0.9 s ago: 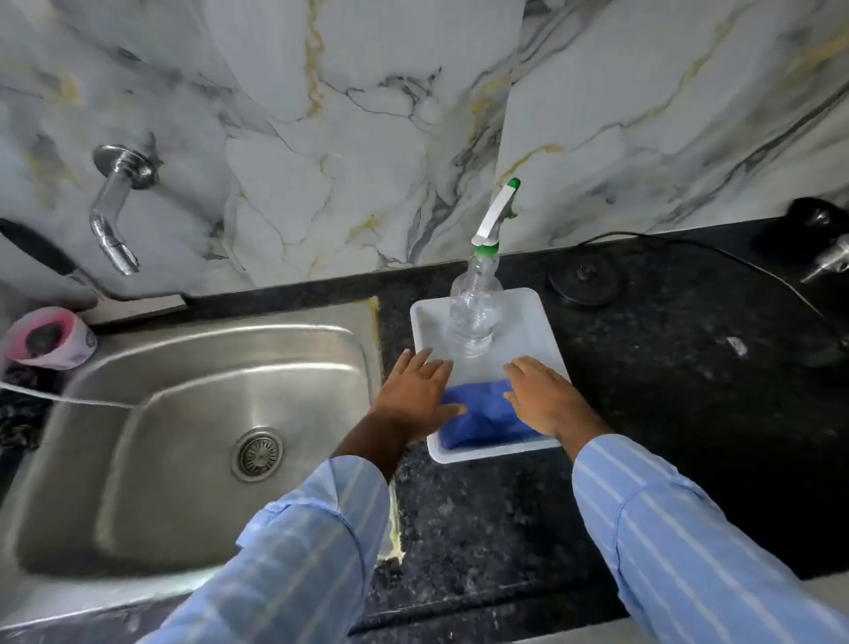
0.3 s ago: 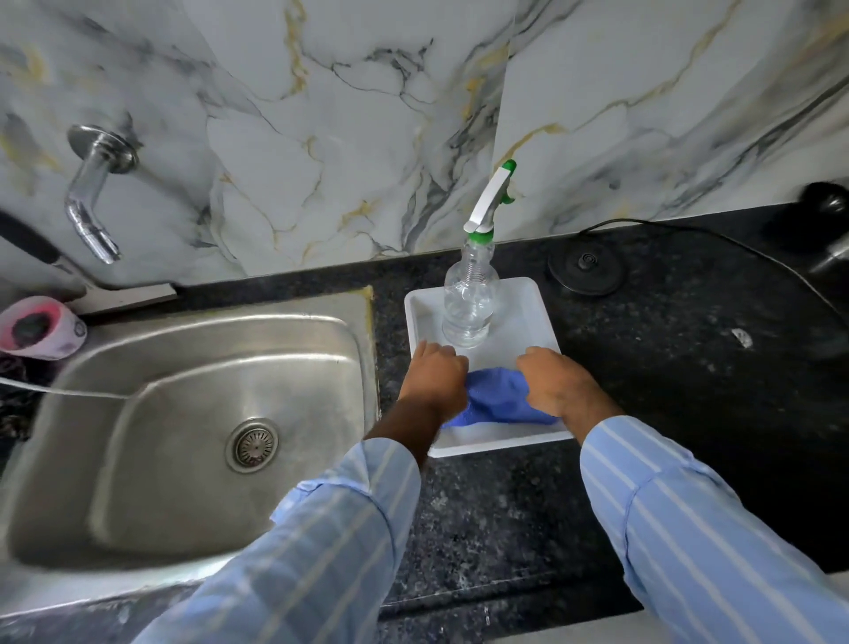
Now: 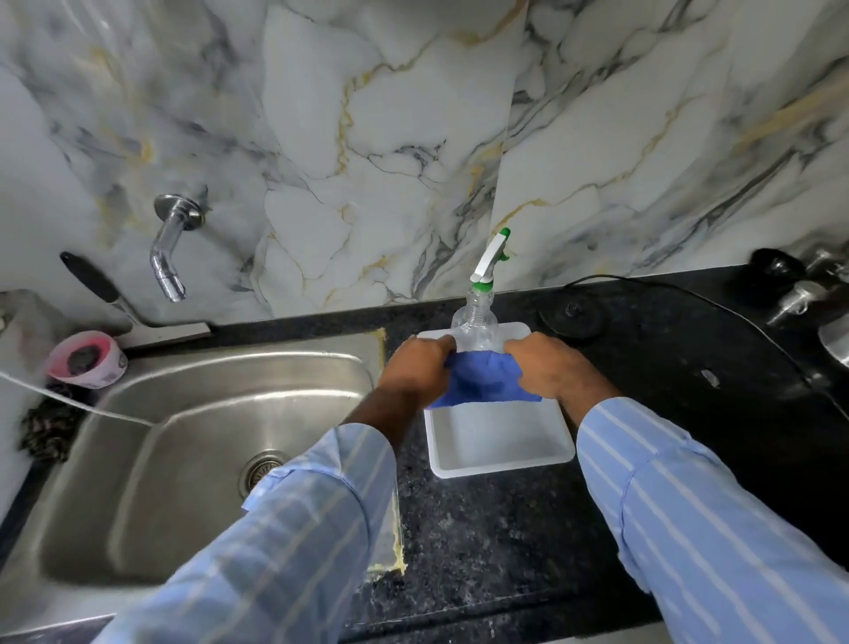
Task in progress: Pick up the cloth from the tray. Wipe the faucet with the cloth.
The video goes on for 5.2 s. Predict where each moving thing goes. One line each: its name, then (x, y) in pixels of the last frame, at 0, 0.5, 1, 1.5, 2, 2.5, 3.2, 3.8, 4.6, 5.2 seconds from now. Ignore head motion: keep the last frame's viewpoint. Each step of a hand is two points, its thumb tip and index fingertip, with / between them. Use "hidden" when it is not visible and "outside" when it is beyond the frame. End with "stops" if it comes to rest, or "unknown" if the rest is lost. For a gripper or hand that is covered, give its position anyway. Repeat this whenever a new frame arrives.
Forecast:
blue cloth: (482, 377) (332, 237) (151, 188) (165, 206) (195, 216) (186, 216) (170, 205) (184, 234) (170, 263) (177, 346)
left hand: (438, 358)/(446, 351) (270, 232)/(278, 208) (94, 177)/(54, 169) (140, 205)/(131, 208) (186, 215)/(189, 222) (196, 220)/(195, 238) (186, 210)/(204, 220) (181, 244)/(167, 244) (195, 269)/(162, 263) (185, 344)/(166, 346)
right hand: (522, 365)/(514, 356) (411, 231)/(408, 234) (230, 176)/(234, 172) (216, 190)/(230, 180) (150, 65)/outside (141, 62)/outside stops

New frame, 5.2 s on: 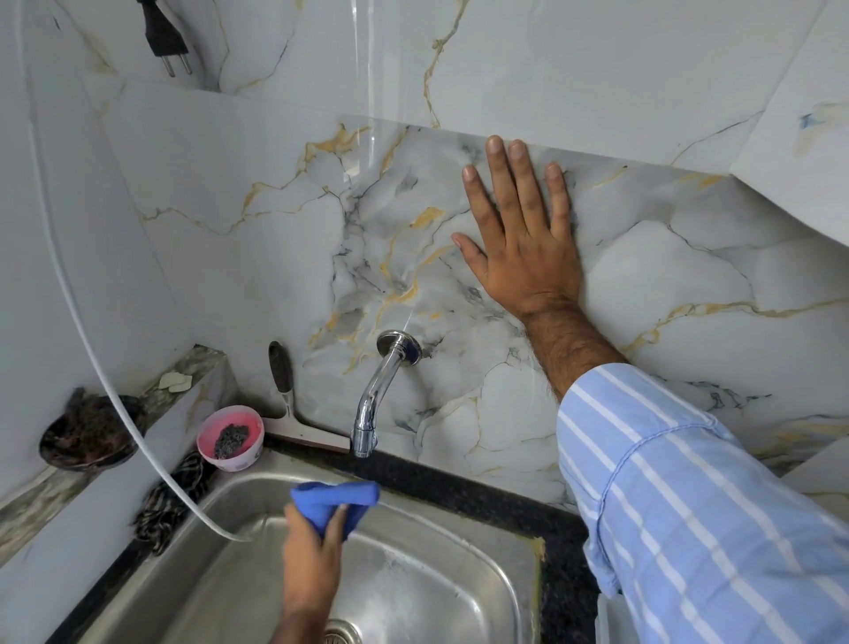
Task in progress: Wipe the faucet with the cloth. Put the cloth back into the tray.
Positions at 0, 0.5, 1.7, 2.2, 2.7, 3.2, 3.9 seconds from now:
blue cloth: (334, 503) (405, 368) (374, 423) (379, 510) (381, 537) (501, 643) outside
left hand: (341, 499)/(321, 493) (404, 360)/(389, 386) (392, 438)/(360, 415) (389, 519)/(365, 509) (399, 552)/(361, 474) outside/(443, 603) outside
right hand: (466, 224)/(485, 163) (466, 224)/(485, 163) (463, 225)/(483, 164) (454, 264)/(469, 200) (374, 533)/(405, 520) (527, 586)/(552, 580) outside

